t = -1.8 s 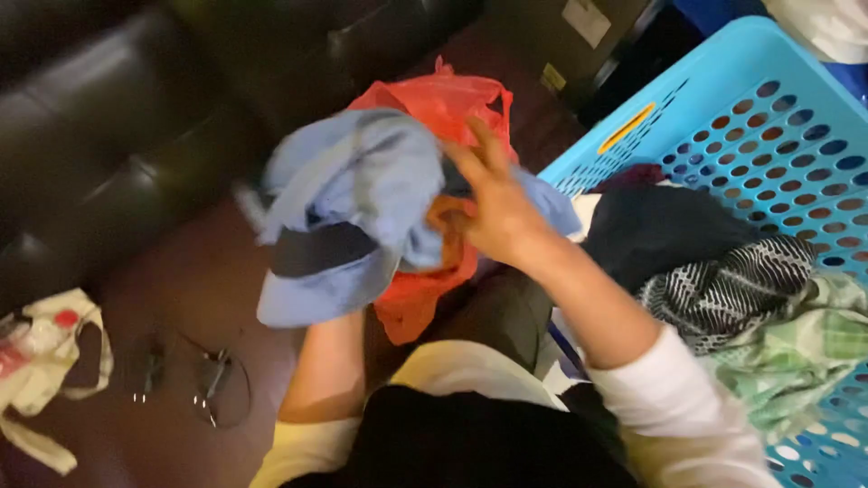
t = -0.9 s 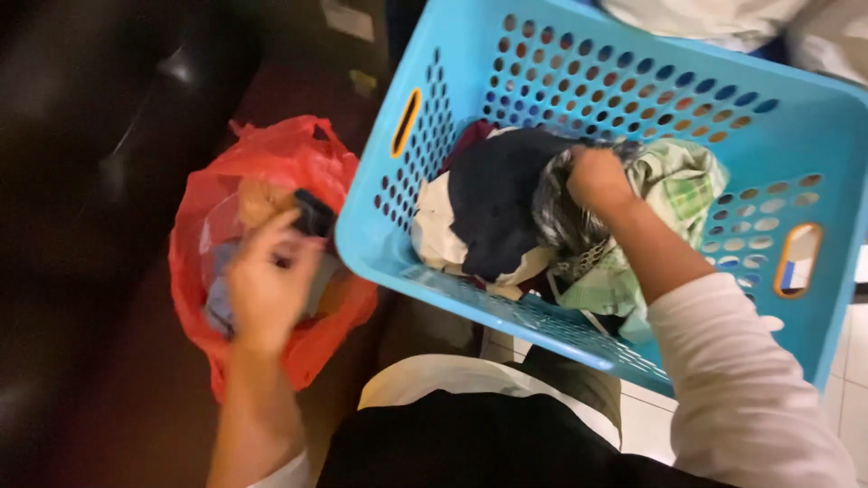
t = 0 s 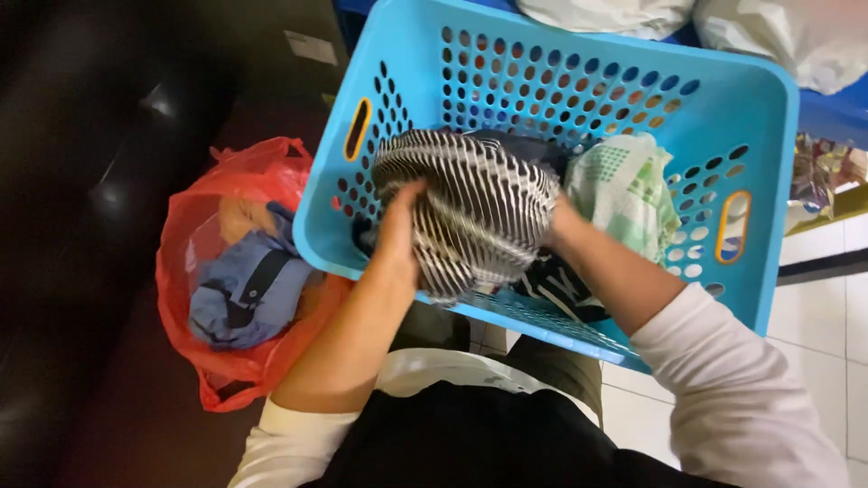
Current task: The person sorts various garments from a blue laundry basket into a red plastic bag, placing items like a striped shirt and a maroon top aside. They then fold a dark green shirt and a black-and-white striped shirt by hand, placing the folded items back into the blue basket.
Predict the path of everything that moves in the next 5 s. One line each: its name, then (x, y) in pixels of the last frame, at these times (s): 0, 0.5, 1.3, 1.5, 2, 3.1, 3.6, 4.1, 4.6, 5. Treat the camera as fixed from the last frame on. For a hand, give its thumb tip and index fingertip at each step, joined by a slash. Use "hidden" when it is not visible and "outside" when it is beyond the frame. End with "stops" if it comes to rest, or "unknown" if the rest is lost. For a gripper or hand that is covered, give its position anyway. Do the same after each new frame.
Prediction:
black-and-white zigzag patterned garment: (468, 210) (179, 295) (272, 271) (199, 358) stops
dark navy garment: (522, 146) (522, 146) (522, 146) (522, 146) (490, 203) (183, 254) (245, 262) (250, 281) stops
green-and-white patchwork garment: (624, 197) (624, 197) (624, 197) (624, 197) (624, 197) (624, 197) (617, 221) (542, 242) (466, 185) (298, 217)
left hand: (437, 173)/(443, 182) (276, 252)/(215, 261) (278, 245)/(258, 219) (301, 160)/(294, 129) (483, 213)/(476, 136) (160, 263)/(138, 254) (299, 285)/(270, 254) (512, 250)/(463, 141) (438, 167)/(440, 155) (312, 216)/(278, 179)
right hand: (489, 223)/(496, 121) (251, 222)/(196, 167) (509, 234)/(493, 181) (522, 194)/(513, 182) (510, 174)/(507, 179) (232, 221)/(192, 167) (589, 235)/(599, 177) (540, 210)/(522, 187) (540, 231)/(561, 181) (363, 134)/(328, 124)

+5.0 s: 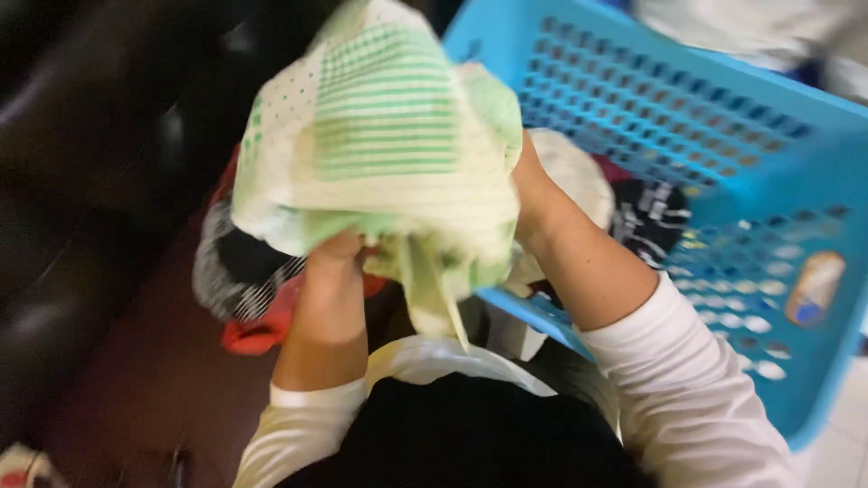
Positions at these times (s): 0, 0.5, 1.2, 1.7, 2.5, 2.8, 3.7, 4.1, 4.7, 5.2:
green-and-white patchwork garment: (380, 163) (262, 221) (232, 255) stops
cream garment: (572, 183) (572, 183) (537, 207) (581, 209) (209, 107) (321, 185) (289, 191) stops
maroon top: (613, 169) (613, 169) (613, 169) (613, 169) (613, 169) (613, 169) (613, 169) (506, 214) (516, 148) (420, 145)
left hand: (381, 169)/(354, 125) (301, 222)/(263, 199) (491, 182)/(478, 117) (599, 187)/(608, 114) (226, 142)/(150, 99) (340, 221)/(321, 179) (446, 188)/(453, 156) (499, 213)/(493, 145) (507, 109)/(516, 95) (369, 214)/(370, 153)
right hand: (467, 89)/(431, 72) (314, 142)/(286, 119) (566, 229)/(565, 192) (669, 177)/(681, 139) (253, 169)/(235, 93) (330, 221)/(324, 195) (556, 217)/(551, 210) (552, 196)/(545, 199) (520, 256)/(538, 195) (475, 94)/(459, 81)

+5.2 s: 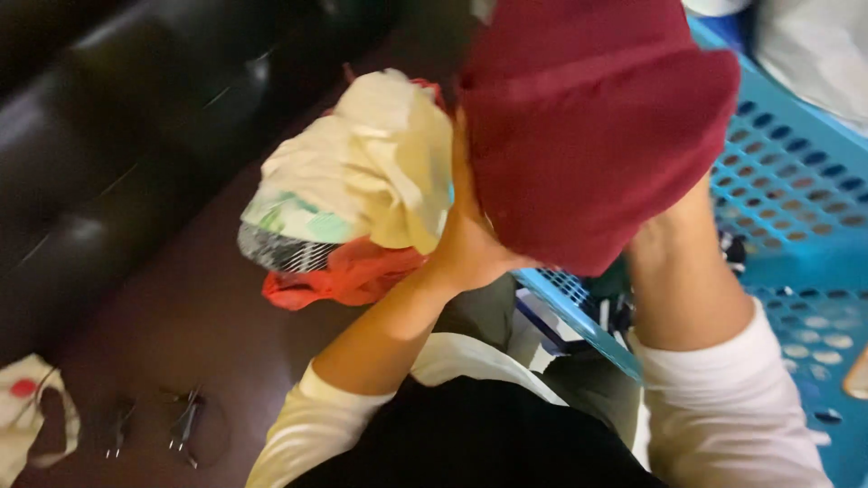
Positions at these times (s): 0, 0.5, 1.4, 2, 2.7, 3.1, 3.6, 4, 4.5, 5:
maroon top: (590, 122) (380, 140) (434, 126) stops
black shirt with white stripes: (732, 252) (732, 252) (732, 252) (658, 277) (387, 96) (360, 143) (353, 155) (370, 174) stops
dark green shirt: (608, 285) (608, 285) (608, 285) (608, 285) (608, 285) (608, 285) (608, 285) (608, 285) (616, 258) (676, 290)
left hand: (488, 186)/(479, 132) (322, 117)/(309, 98) (408, 183)/(386, 135) (579, 234)/(591, 167) (359, 141)/(359, 139) (340, 180)/(327, 119) (363, 207)/(367, 167) (382, 204)/(337, 106) (586, 242)/(609, 199) (718, 253)/(724, 219)
right hand: (601, 95)/(586, 80) (426, 128)/(413, 98) (572, 173)/(573, 154) (673, 241)/(671, 240) (508, 128)/(539, 73) (427, 115)/(415, 96) (382, 184)/(384, 181) (596, 201)/(591, 179) (656, 220)/(652, 204) (799, 283)/(831, 249)

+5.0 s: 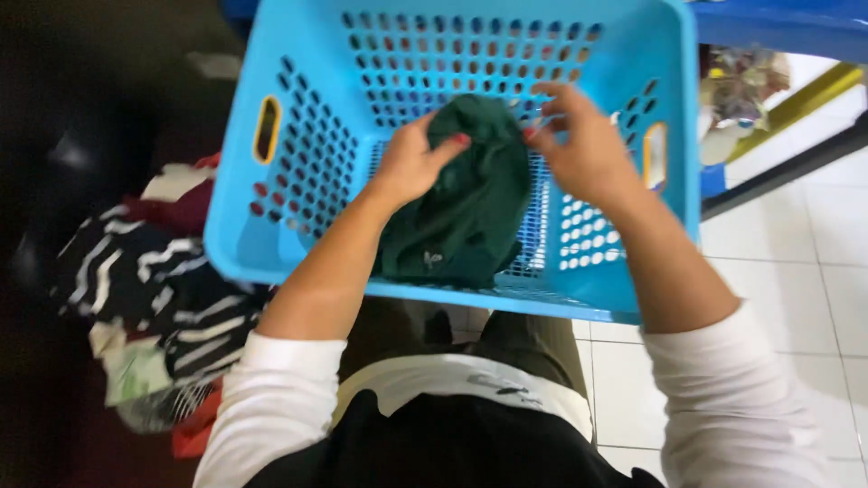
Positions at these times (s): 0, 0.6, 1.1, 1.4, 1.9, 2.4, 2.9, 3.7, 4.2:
dark green shirt: (461, 197) (442, 165) (451, 152) (462, 178) (447, 177) (439, 158) (446, 138) (441, 160) (444, 159)
left hand: (471, 144)/(464, 113) (414, 94)/(435, 115) (479, 151)/(448, 63) (494, 168)/(489, 110) (467, 155)/(449, 115) (420, 108)/(412, 89) (401, 101)/(414, 92) (416, 106)/(429, 101) (435, 95)/(446, 108)
right hand: (528, 128)/(531, 85) (446, 203)/(464, 103) (522, 101)/(517, 82) (524, 107)/(513, 99) (478, 159)/(482, 134) (473, 186)/(489, 177) (511, 123)/(504, 133) (515, 164)/(507, 149) (505, 134)/(504, 120)

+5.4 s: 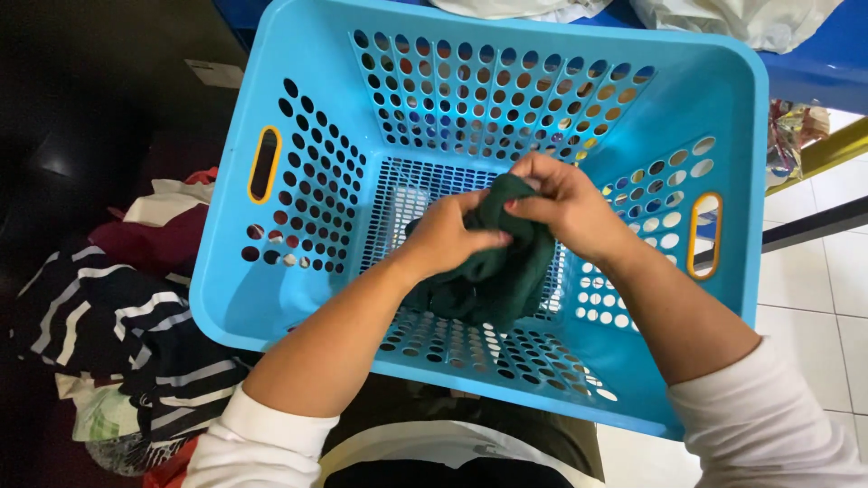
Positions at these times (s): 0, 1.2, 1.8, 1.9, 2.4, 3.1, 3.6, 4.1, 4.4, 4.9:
dark green shirt: (495, 260) (484, 236) (486, 250) (481, 235) (475, 256) (476, 271) (514, 220) (482, 262) (490, 239) (491, 238)
left hand: (506, 248)/(494, 189) (480, 199)/(477, 185) (505, 226)/(500, 208) (492, 199)/(488, 189) (497, 212)/(500, 191) (497, 232)/(504, 202) (485, 201)/(495, 177) (477, 193)/(496, 165) (471, 200)/(467, 177) (459, 175)/(470, 157)
right hand: (507, 208)/(504, 182) (529, 217)/(530, 202) (496, 199)/(502, 181) (514, 194)/(517, 172) (487, 247)/(498, 137) (490, 242)/(479, 147) (621, 114)/(612, 105) (512, 221)/(501, 134) (563, 159)/(558, 149) (574, 173)/(555, 117)

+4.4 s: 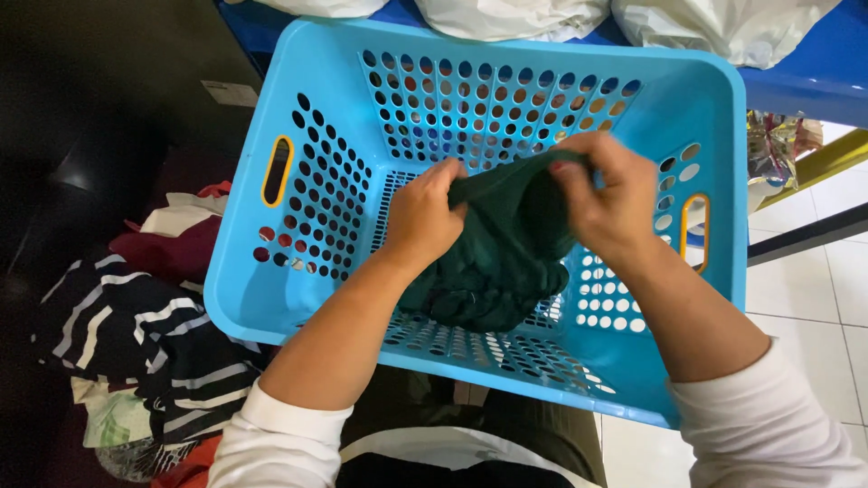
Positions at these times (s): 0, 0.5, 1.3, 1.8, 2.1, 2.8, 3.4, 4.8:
dark green shirt: (491, 244) (491, 243) (507, 220) (499, 251) (504, 239) (493, 273) (519, 206) (501, 239)
left hand: (472, 208)/(468, 186) (460, 184)/(471, 168) (431, 189)/(452, 164) (469, 220)/(481, 197) (475, 202)/(462, 188) (497, 233)/(498, 156) (451, 182)/(442, 173) (453, 178)/(430, 157)
right hand: (557, 168)/(552, 158) (568, 180)/(549, 129) (620, 131)/(615, 138) (533, 204)/(527, 188) (550, 188)/(546, 167) (496, 231)/(489, 168) (608, 123)/(610, 118) (554, 184)/(574, 162)

